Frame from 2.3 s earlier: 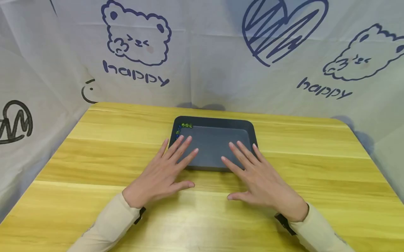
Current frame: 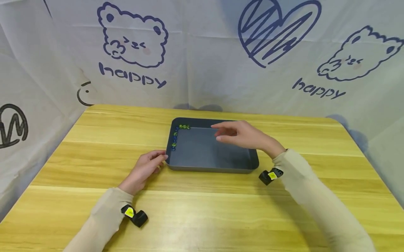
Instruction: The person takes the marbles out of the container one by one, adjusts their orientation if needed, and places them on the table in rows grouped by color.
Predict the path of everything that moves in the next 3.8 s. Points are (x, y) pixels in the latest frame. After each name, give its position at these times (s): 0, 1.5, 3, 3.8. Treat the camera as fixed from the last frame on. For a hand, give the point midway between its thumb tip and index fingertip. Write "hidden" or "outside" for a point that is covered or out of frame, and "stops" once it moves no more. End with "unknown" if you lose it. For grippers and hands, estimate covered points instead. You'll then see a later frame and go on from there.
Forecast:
right hand: (213, 134) (176, 140) (174, 150) (173, 145)

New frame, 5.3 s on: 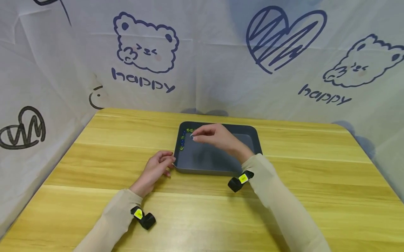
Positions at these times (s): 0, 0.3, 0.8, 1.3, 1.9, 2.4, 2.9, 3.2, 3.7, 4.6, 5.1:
blue glass marble: (193, 137) (192, 147) (194, 165) (194, 174) (189, 189) (189, 194) (188, 194) (188, 195) (189, 196) stops
right hand: (192, 137) (192, 146) (194, 163) (193, 172) (189, 186) (189, 192) (188, 191) (189, 192) stops

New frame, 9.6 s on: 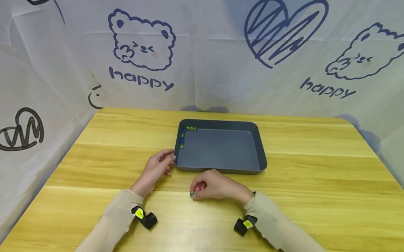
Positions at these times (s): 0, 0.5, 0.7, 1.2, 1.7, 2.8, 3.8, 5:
blue glass marble: (193, 194) (183, 193) stops
right hand: (191, 192) (183, 190) (183, 190) (184, 191) (185, 191) (193, 167) (188, 137) (185, 136)

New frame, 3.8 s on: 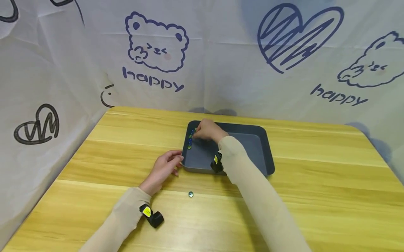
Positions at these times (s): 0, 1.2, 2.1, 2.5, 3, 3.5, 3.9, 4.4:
blue glass marble: (191, 140) hidden (209, 140) (221, 162) (226, 180) (218, 188) (215, 191) (214, 193)
right hand: (196, 138) (193, 137) (209, 140) (220, 162) (226, 179) (219, 186) (215, 189) (215, 190)

